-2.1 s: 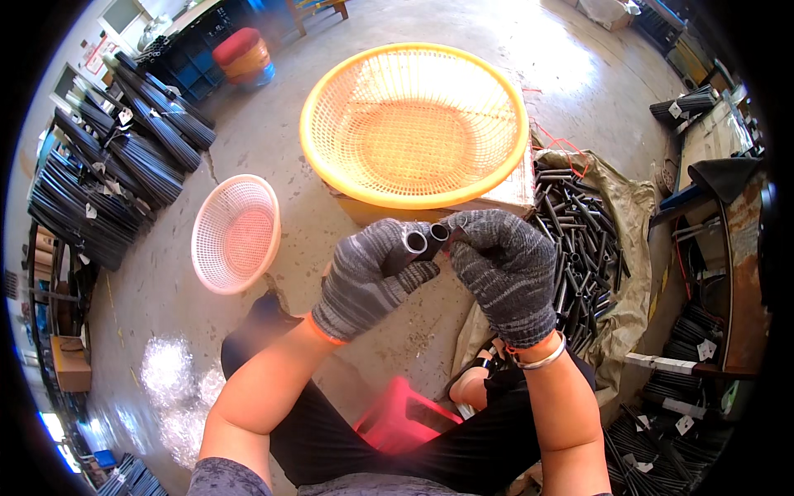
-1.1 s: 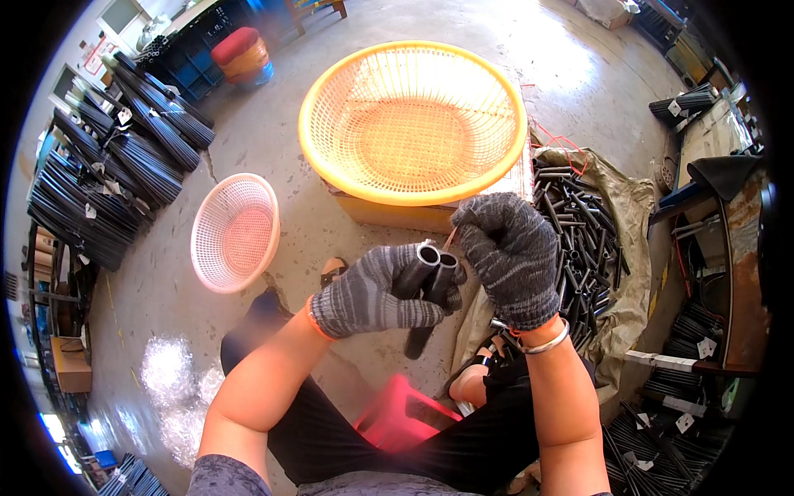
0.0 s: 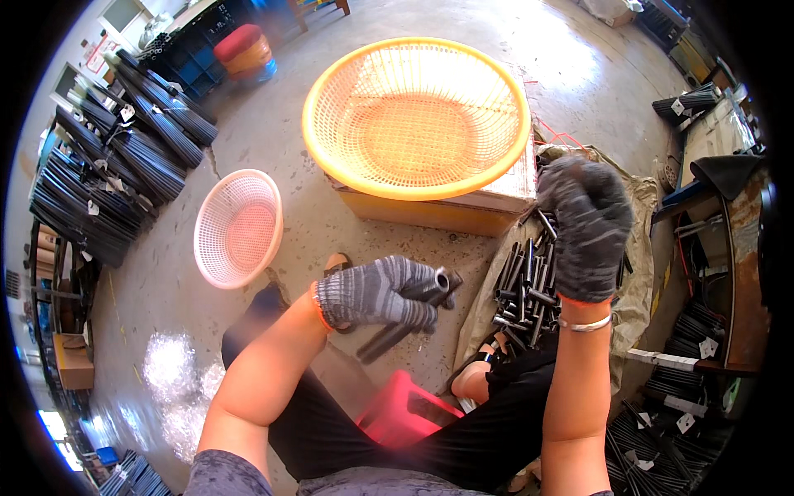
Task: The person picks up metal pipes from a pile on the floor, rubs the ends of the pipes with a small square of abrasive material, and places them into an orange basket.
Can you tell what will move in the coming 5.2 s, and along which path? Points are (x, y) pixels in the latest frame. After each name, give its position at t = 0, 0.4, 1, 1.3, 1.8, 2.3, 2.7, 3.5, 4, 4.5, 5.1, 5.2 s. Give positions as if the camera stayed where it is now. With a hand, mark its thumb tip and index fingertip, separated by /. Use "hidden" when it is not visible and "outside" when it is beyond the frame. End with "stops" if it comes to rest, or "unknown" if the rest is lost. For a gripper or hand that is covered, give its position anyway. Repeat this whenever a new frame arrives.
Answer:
small square abrasive piece: (543, 198) (555, 194) (451, 249) (446, 252) (461, 241) (455, 241) (446, 234) (501, 200) (579, 164) (589, 175) (604, 198) (616, 197)
pair of dark metal pipes: (407, 315) (409, 270) (413, 262) (413, 251) (404, 261) (415, 251) (416, 248) (397, 289) (347, 288) (350, 303) (398, 320) (424, 320)
left hand: (435, 324)/(448, 304) (429, 281)/(438, 256) (430, 293)/(442, 226) (444, 287)/(438, 231) (436, 271)/(436, 238) (433, 274)/(437, 245) (438, 275)/(441, 238) (426, 286)/(438, 268) (369, 274)/(365, 264) (372, 308)/(357, 305) (413, 313)/(407, 316) (438, 317)/(435, 318)
right hand: (554, 182)/(562, 180) (564, 182)/(569, 177) (453, 269)/(454, 261) (451, 267)/(452, 256) (463, 255)/(465, 241) (461, 247)/(458, 238) (455, 243)/(456, 232) (516, 195)/(522, 190) (582, 178)/(581, 163) (600, 202)/(597, 176) (614, 212)/(616, 195) (628, 212)/(630, 197)

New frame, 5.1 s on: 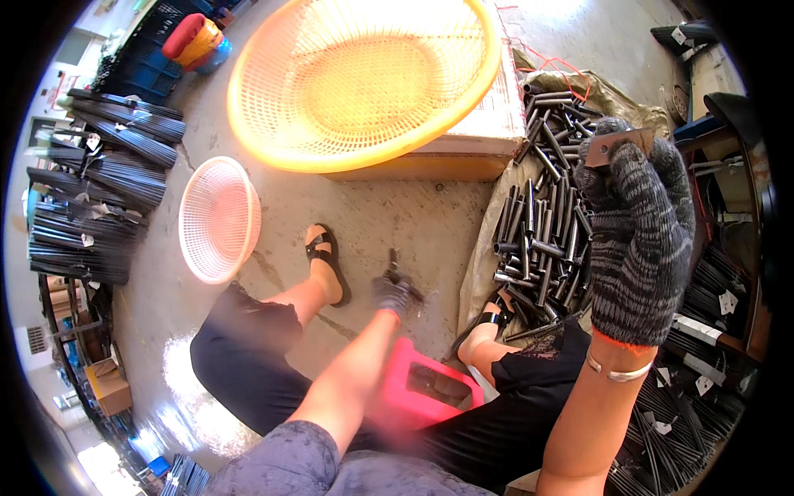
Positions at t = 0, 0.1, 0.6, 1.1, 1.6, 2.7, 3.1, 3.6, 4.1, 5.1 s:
small square abrasive piece: (618, 145) (635, 143) (677, 157) (710, 179) hidden hidden hidden hidden (549, 153) (482, 78)
pair of dark metal pipes: (399, 280) (425, 279) (322, 68) (347, 72) stops
pair of dark metal pipes: hidden hidden hidden hidden (502, 246) (480, 261) (506, 285) (511, 278) (400, 139) (276, 133)
left hand: (408, 276)/(402, 280) (432, 280)/(430, 281) (331, 136)/(324, 108) (486, 264)/(483, 249) (495, 264)/(497, 237) (465, 281)/(462, 271) (512, 294)/(514, 287) (505, 296)/(500, 291) (437, 178)/(425, 167) (269, 217)/(280, 112)
right hand: (635, 169)/(636, 140) (655, 168)/(655, 143) (687, 183)/(682, 170) (716, 209)/(711, 196) unknown

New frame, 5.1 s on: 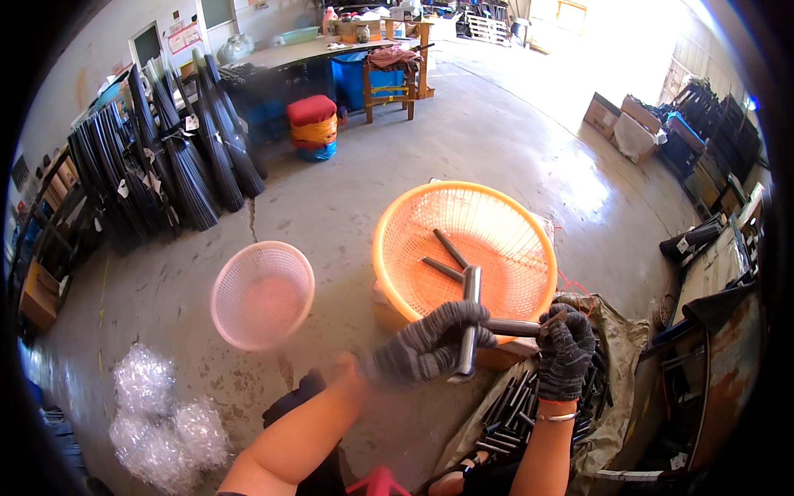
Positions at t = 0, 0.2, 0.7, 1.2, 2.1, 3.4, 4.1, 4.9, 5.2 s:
small square abrasive piece: (552, 322) (535, 340) (524, 342) (524, 340) (515, 368) hidden (502, 350) (501, 361) (504, 359)
pair of dark metal pipes: (484, 324) (489, 351) (471, 341) (466, 357) (462, 380) (434, 369) (442, 374) (459, 358) (456, 381)
left hand: (466, 360)/(482, 311) (479, 350)/(480, 326) (483, 357)/(493, 336) (493, 372)/(500, 348) (493, 390)/(502, 374) (467, 382)/(482, 358) (483, 382)/(487, 348) (482, 382)/(488, 358) (481, 399)/(494, 379)
right hand: (553, 323)/(559, 321) (541, 335)/(549, 334) (547, 355)/(548, 343) (518, 359)/(530, 348) (514, 376)/(520, 359) (555, 338)/(563, 331) (509, 359)/(518, 353) stops

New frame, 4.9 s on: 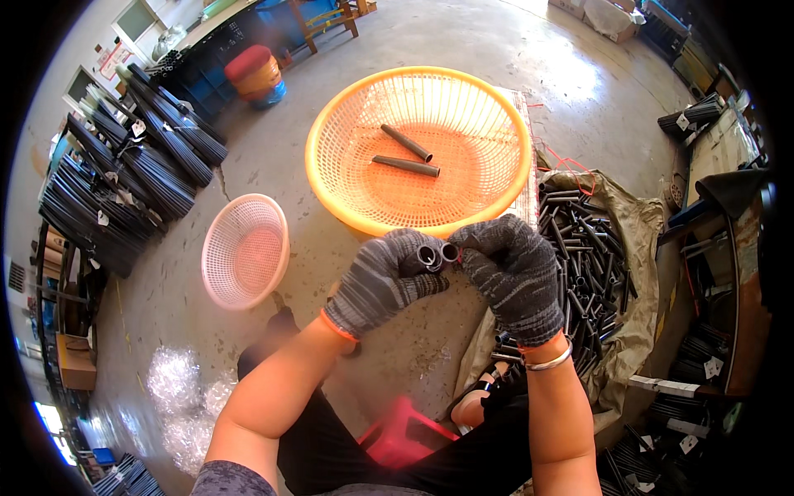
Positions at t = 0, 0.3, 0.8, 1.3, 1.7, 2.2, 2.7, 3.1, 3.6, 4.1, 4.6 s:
small square abrasive piece: (459, 254) (462, 251) (472, 249) (571, 199) (570, 202) (580, 201) (673, 244) (684, 271) (681, 279) (668, 268) (662, 263)
pair of dark metal pipes: (432, 260) (433, 287) (420, 304) (415, 293) (417, 191) (406, 181) stops
pair of dark metal pipes: hidden hidden hidden hidden hidden hidden hidden (502, 332) (498, 345) (508, 400) (515, 382)
left hand: (446, 286)/(447, 253) (447, 307)/(462, 279) (440, 319)/(452, 304) (434, 300)/(447, 276) (359, 180)/(383, 179) (414, 213)/(427, 205) (461, 339)/(468, 315) (496, 343)/(490, 326) (485, 356)/(478, 353) (511, 391)/(509, 390) (496, 383)/(501, 376)
right hand: (471, 255)/(469, 244) (474, 248)/(473, 240) (495, 235)/(504, 229) (577, 199)/(581, 194) (574, 204)/(583, 198) (593, 206)/(602, 204) (675, 255)/(673, 244) (686, 285)/(686, 272) (687, 298)/(688, 282) (677, 290)/(676, 272) (670, 279)/(666, 264)

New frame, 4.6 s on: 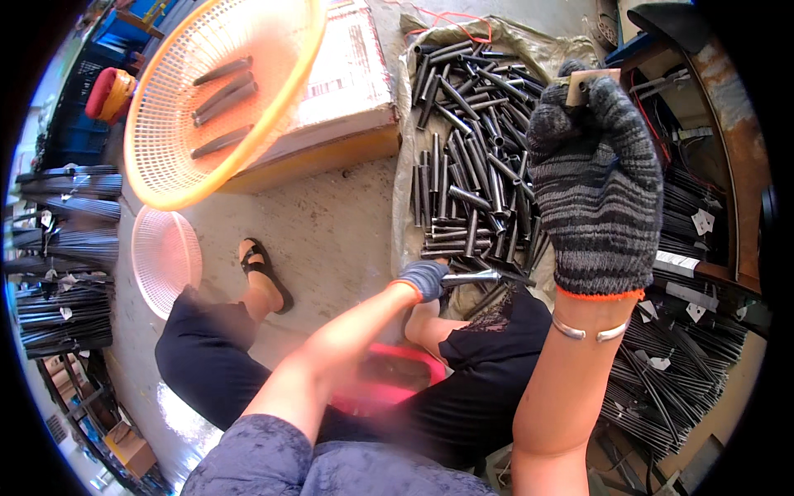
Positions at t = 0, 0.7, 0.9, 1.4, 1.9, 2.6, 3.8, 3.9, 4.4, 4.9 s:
small square abrasive piece: (591, 84) (244, 127) (155, 178) (186, 197) (215, 157) (270, 98) (210, 183) (206, 194) (211, 193) (216, 207)
pair of dark metal pipes: (462, 278) (312, 234) (270, 209) (255, 213) (261, 229) (265, 240) (253, 231) stops
left hand: (439, 286)/(444, 276) (290, 277)/(305, 235) (234, 255)/(239, 209) (212, 265)/(215, 228) (226, 280)/(231, 243) (234, 291)/(249, 237) (211, 264)/(225, 222) (207, 264)/(224, 219) (210, 266)/(223, 225) (220, 261)/(229, 228)
right hand: (617, 111)/(601, 86) (155, 228)/(149, 217) (155, 174)/(153, 154) (203, 213)/(182, 199) (211, 226)/(189, 219) (273, 109)/(277, 95) (223, 200)/(213, 174) (220, 209)/(208, 186) (231, 215)/(210, 204) (232, 207)/(220, 200)

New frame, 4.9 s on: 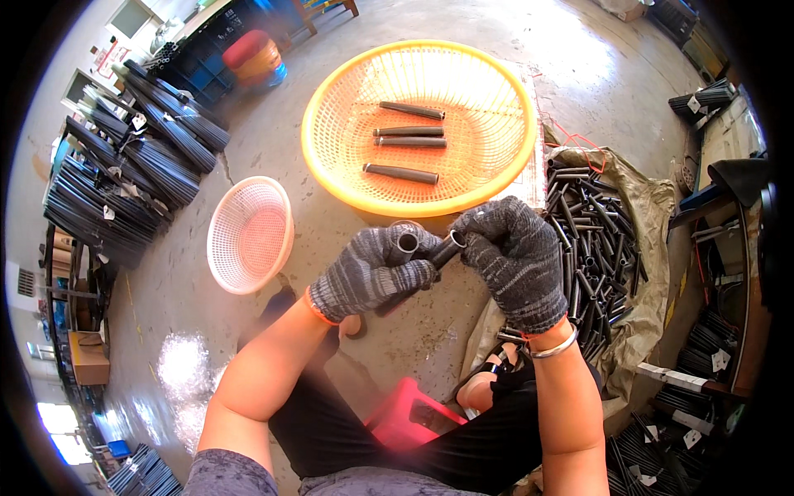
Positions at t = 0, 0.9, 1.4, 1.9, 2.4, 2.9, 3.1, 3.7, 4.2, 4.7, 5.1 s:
small square abrasive piece: (460, 236) (461, 238) (573, 175) (580, 178) (599, 177) (676, 225) (702, 267) (699, 287) (681, 280) (679, 270) (655, 233)
pair of dark metal pipes: (412, 263) (412, 292) (413, 289) (436, 160) (415, 133) stops
pair of dark metal pipes: hidden hidden hidden hidden hidden (552, 368) (552, 368) (540, 377) (527, 386) (565, 367) (547, 301)
left hand: (431, 275)/(442, 253) (438, 292)/(454, 276) (434, 290)/(447, 272) (358, 152)/(388, 161) (416, 207)/(429, 199) (449, 320)/(455, 291) (489, 339)/(498, 319) (536, 372)/(540, 366) (512, 399)/(512, 397) (574, 366)/(576, 361) (564, 288)/(565, 268)
right hand: (472, 242)/(471, 233) (478, 231)/(481, 224) (582, 177)/(585, 172) (590, 178)/(593, 174) (606, 181)/(609, 178) (683, 238)/(679, 228) (704, 277)/(703, 267) (702, 303)/(698, 282) (690, 297)/(681, 272) (686, 285)/(681, 267) (665, 242)/(659, 231)

